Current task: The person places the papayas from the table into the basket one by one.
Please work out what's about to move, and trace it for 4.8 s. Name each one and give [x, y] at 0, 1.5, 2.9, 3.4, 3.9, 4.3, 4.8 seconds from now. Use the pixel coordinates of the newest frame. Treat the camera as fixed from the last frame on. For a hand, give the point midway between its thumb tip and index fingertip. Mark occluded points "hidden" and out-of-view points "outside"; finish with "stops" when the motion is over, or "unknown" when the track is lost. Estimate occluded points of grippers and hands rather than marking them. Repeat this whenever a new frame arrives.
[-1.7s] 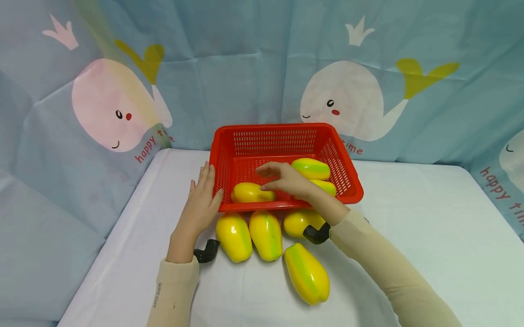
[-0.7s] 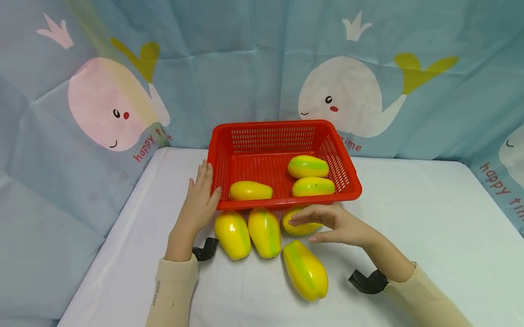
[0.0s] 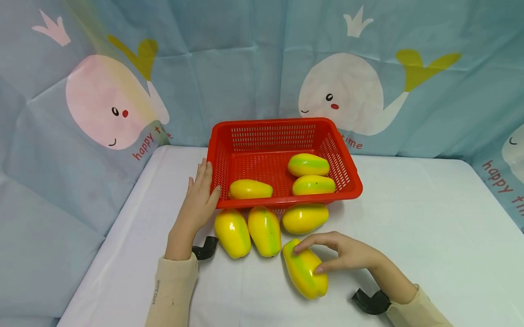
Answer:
yellow-green papaya: [305, 269] [294, 270] [296, 261] [301, 248] [299, 224] [287, 195] [275, 172]
right hand: [301, 263] [291, 273] [294, 261] [300, 248] [299, 224] [286, 195] [271, 170]

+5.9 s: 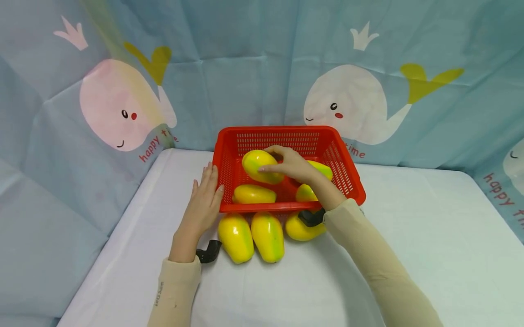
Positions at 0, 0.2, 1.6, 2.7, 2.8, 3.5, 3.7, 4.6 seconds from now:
yellow-green papaya: [262, 167] [261, 166] [252, 173] [259, 174] stops
right hand: [255, 162] [252, 162] [253, 169] [275, 172] [281, 176] [317, 200] [330, 215] [336, 222]

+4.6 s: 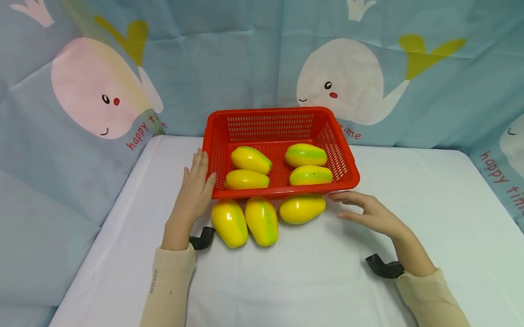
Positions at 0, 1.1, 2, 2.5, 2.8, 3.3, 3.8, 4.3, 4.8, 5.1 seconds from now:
yellow-green papaya: [302, 209] [302, 210] [306, 213] [307, 222] [305, 225] [306, 228] [307, 229] [307, 229] [311, 227] [312, 222]
right hand: [330, 207] [313, 210] [313, 215] [311, 223] [308, 222] [305, 228] [305, 229] [306, 228] [312, 225] [315, 221]

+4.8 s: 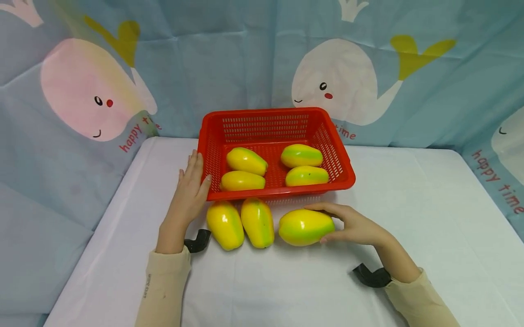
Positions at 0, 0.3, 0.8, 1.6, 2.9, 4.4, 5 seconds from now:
yellow-green papaya: [306, 227] [308, 222] [305, 191] [285, 172] [279, 176] stops
right hand: [308, 226] [311, 221] [309, 190] [285, 172] [289, 170] [297, 188] [287, 214]

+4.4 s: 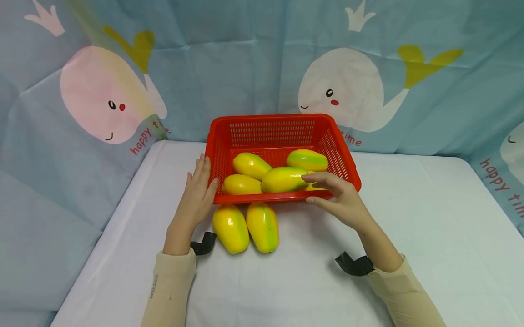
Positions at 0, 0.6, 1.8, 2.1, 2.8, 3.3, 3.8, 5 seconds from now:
yellow-green papaya: [263, 227] [263, 227] [263, 226] [265, 224] [269, 221] [270, 220] [270, 223] [274, 229]
right hand: [303, 192] [292, 218] [273, 233] [273, 233] [275, 228] [276, 224] [277, 227] [279, 230]

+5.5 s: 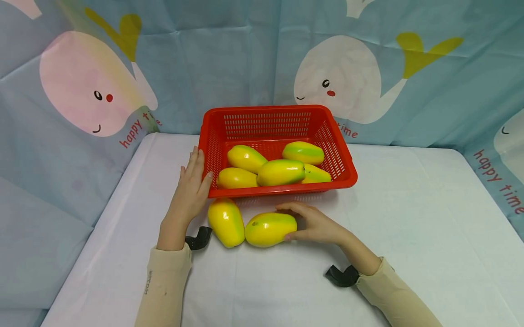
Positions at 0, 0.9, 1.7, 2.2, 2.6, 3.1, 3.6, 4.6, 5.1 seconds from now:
yellow-green papaya: [270, 230] [270, 234] [273, 225] [275, 197] [278, 167] [275, 144] [275, 142] [276, 148] [278, 149]
right hand: [275, 226] [272, 232] [279, 223] [283, 196] [284, 166] [279, 142] [277, 140] [278, 146] [279, 146]

